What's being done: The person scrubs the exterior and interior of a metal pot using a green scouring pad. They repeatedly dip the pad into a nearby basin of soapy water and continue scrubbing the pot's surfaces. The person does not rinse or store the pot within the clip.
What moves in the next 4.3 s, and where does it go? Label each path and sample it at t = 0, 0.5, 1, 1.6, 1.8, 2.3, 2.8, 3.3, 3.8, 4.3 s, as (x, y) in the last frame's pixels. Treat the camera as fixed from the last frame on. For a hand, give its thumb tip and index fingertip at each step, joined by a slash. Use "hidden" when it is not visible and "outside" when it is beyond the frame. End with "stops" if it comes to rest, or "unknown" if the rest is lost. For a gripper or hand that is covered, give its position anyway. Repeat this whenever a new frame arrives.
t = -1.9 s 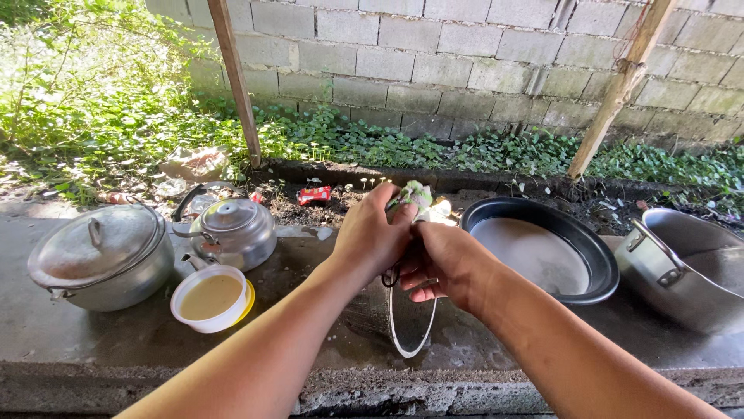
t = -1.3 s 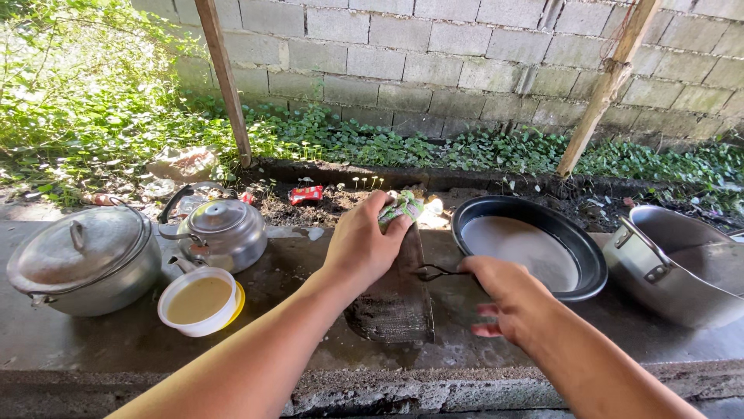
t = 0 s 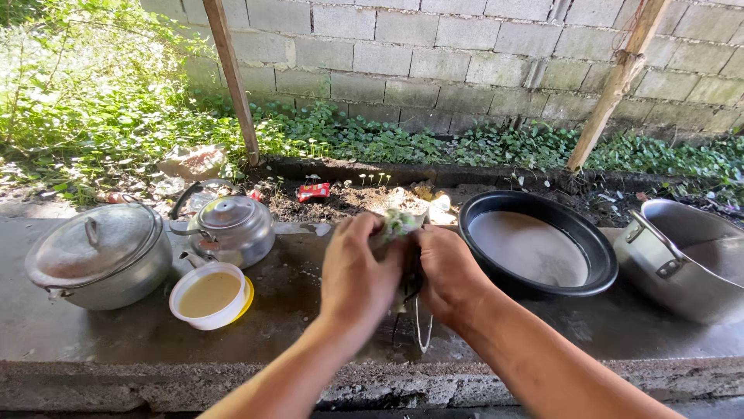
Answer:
small soot-bottomed metal pot: (393, 291) (382, 278) (384, 283) (392, 266) (400, 247) (390, 272) (395, 276) (394, 289) (389, 283) (405, 297)
green scouring pad: (395, 227) (335, 227) (219, 287) (222, 262) (253, 237) (363, 210) (372, 216) (393, 222) (366, 215) (400, 231)
left hand: (391, 232)/(377, 239) (351, 235)/(332, 231) (211, 290)/(207, 272) (232, 244)/(234, 246) (254, 218)/(263, 216) (371, 208)/(356, 209) (386, 221)/(368, 219) (397, 237)/(380, 224) (383, 222)/(364, 223) (397, 233)/(380, 226)
right hand: (408, 229)/(389, 230) (408, 231)/(392, 223) (414, 229)/(415, 227) (409, 220)/(409, 215) (412, 222)/(405, 212) (405, 249)/(402, 228) (418, 212)/(382, 223) (420, 215)/(393, 222) (425, 215)/(408, 229) (423, 212)/(391, 221)

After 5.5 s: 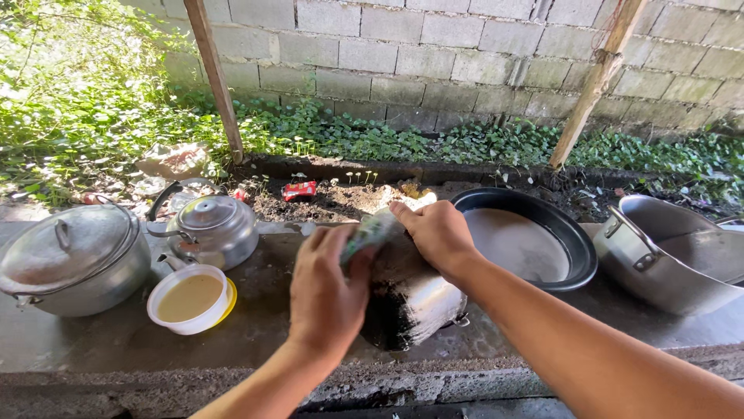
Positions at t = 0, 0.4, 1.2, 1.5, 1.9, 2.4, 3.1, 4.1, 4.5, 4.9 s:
small soot-bottomed metal pot: (409, 289) (396, 273) (411, 269) (396, 254) (407, 265) (402, 263) (405, 266) (374, 295) (374, 287) (387, 274)
green scouring pad: (370, 236) (342, 203) (427, 231) (425, 292) (410, 241) (363, 272) (366, 228) (324, 228) (325, 228) (289, 235)
left hand: (361, 249)/(351, 236) (352, 207)/(342, 217) (411, 242)/(413, 225) (420, 289)/(426, 276) (404, 266)/(399, 255) (370, 267)/(355, 273) (367, 240)/(352, 229) (345, 220)/(329, 230) (338, 229)/(323, 239) (291, 225)/(291, 229)
right hand: (394, 205)/(422, 244) (421, 200)/(419, 225) (416, 201)/(426, 214) (409, 195)/(419, 205) (415, 195)/(424, 205) (439, 203)/(445, 216) (430, 203)/(441, 216) (394, 205)/(406, 244) (391, 209)/(409, 254) (359, 256)/(390, 267)

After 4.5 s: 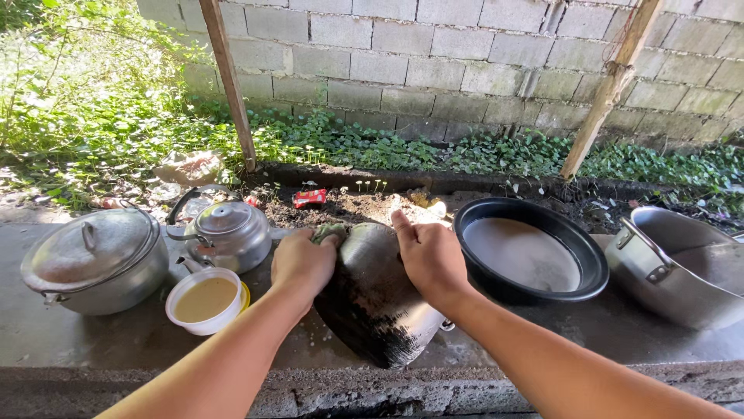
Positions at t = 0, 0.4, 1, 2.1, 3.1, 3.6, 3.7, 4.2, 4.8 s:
small soot-bottomed metal pot: (378, 293) (391, 280) (406, 275) (387, 280) (394, 281) (402, 276) (409, 279) (408, 270) (405, 271)
green scouring pad: (329, 234) (294, 241) (336, 255) (390, 280) (366, 325) (383, 315) (386, 313) (390, 300) (393, 285)
left hand: (342, 235)/(327, 246) (296, 231)/(295, 236) (331, 246)/(316, 246) (348, 284)/(324, 246) (344, 271)/(341, 224) (358, 261)/(359, 220) (357, 268)/(361, 217) (378, 263)/(347, 211) (360, 286)/(338, 234)
right hand: (394, 216)/(413, 261) (362, 262)/(393, 273) (361, 256)/(373, 231) (400, 286)/(385, 266) (369, 346)/(370, 309) (367, 323)/(370, 322) (396, 313)/(384, 292) (377, 314)/(374, 312) (414, 305)/(398, 281)

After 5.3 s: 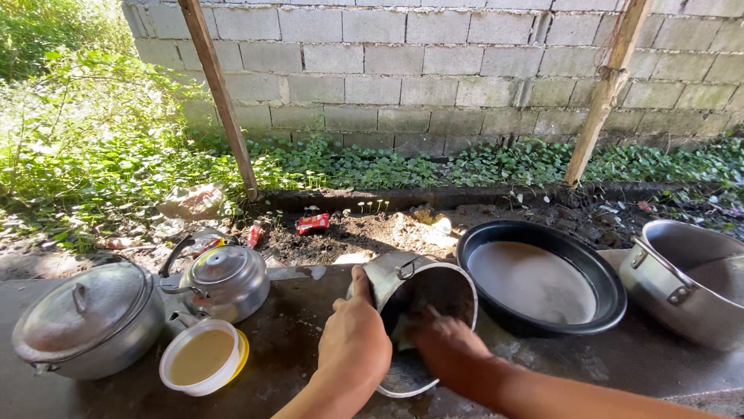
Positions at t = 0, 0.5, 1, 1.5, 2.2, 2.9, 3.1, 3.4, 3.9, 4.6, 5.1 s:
green scouring pad: (405, 332) (418, 324) (431, 337) (398, 382) (406, 346) (412, 312) (395, 374) (410, 343) (406, 344) (411, 309) (403, 372)
left hand: (364, 335)/(347, 269) (362, 329)/(350, 266) (364, 327)/(354, 263) (375, 327)/(350, 264) (374, 313)/(357, 262) (369, 312)/(354, 259) (377, 324)/(355, 261) (367, 324)/(353, 260) (367, 325)/(352, 263) (370, 315)/(357, 260) (370, 316)/(354, 259)
right hand: (424, 351)/(404, 333) (439, 344)/(412, 330) (460, 356)/(424, 338) (383, 360)/(376, 355) (383, 362)/(388, 357) (433, 343)/(416, 316) (380, 352)/(380, 352) (426, 361)/(407, 345) (416, 356)/(402, 339) (433, 334)/(421, 315) (388, 350)/(384, 354)

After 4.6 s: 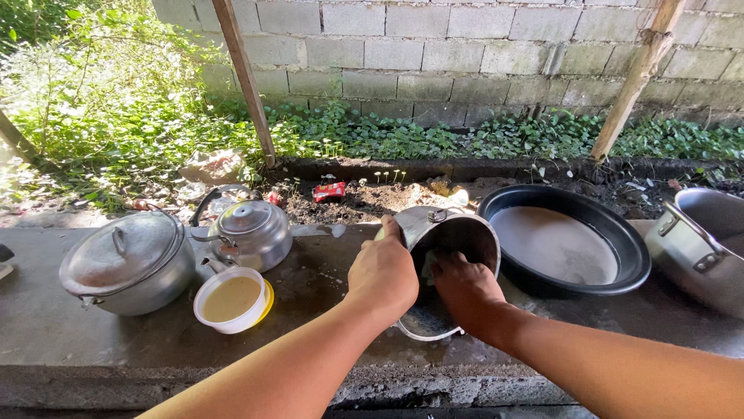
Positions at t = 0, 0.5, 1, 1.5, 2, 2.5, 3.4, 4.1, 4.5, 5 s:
small soot-bottomed metal pot: (439, 270) (440, 265) (445, 263) (457, 266) (425, 272) (431, 277) (443, 271) (439, 275) (438, 273) (432, 272)
green scouring pad: (431, 268) (422, 323) (430, 275) (429, 284) (405, 283) (419, 283) hidden hidden (413, 324) hidden
left hand: (395, 264)/(383, 214) (394, 266)/(380, 214) (411, 280)/(380, 223) (402, 263)/(385, 230) (376, 253)/(382, 205) (388, 267)/(390, 209) (409, 255)/(408, 201) (410, 254)/(410, 202) (407, 253)/(404, 202) (403, 255)/(401, 203)
right hand: (452, 292)/(440, 274) (408, 303)/(404, 306) (448, 300)/(434, 292) (446, 302)/(426, 289) (417, 291)/(404, 280) (437, 296)/(418, 278) (435, 290)/(425, 268) (460, 296)/(441, 275) (433, 317)/(421, 305) (400, 318)/(400, 324)

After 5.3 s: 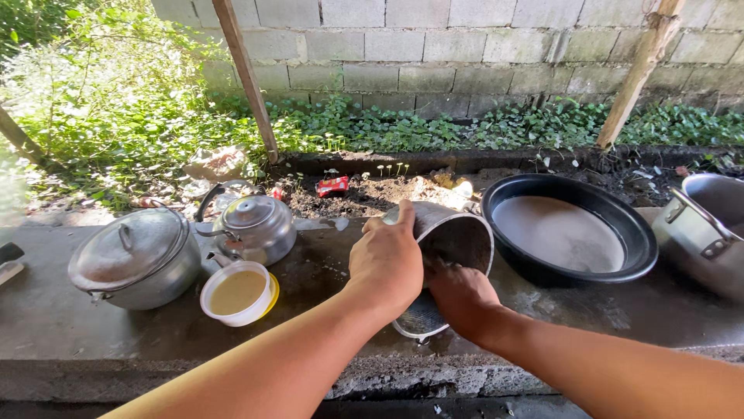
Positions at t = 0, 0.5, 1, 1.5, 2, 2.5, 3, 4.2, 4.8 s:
green scouring pad: hidden hidden (413, 309) (428, 306) (443, 302) (460, 298) (530, 230) (552, 201) (552, 189)
left hand: (398, 255)/(397, 198) (399, 259)/(396, 201) (398, 246)/(402, 196) (406, 243)/(404, 194) (404, 239)/(403, 195) (396, 255)/(384, 196) (394, 264)/(384, 198) stops
right hand: (438, 295)/(424, 279) (425, 298)/(419, 292) (429, 307)/(418, 298) (407, 300)/(402, 295) (413, 311)/(400, 299) (457, 298)/(441, 289) (535, 241)/(531, 228) (543, 155)/(546, 182) (543, 166)/(545, 176)

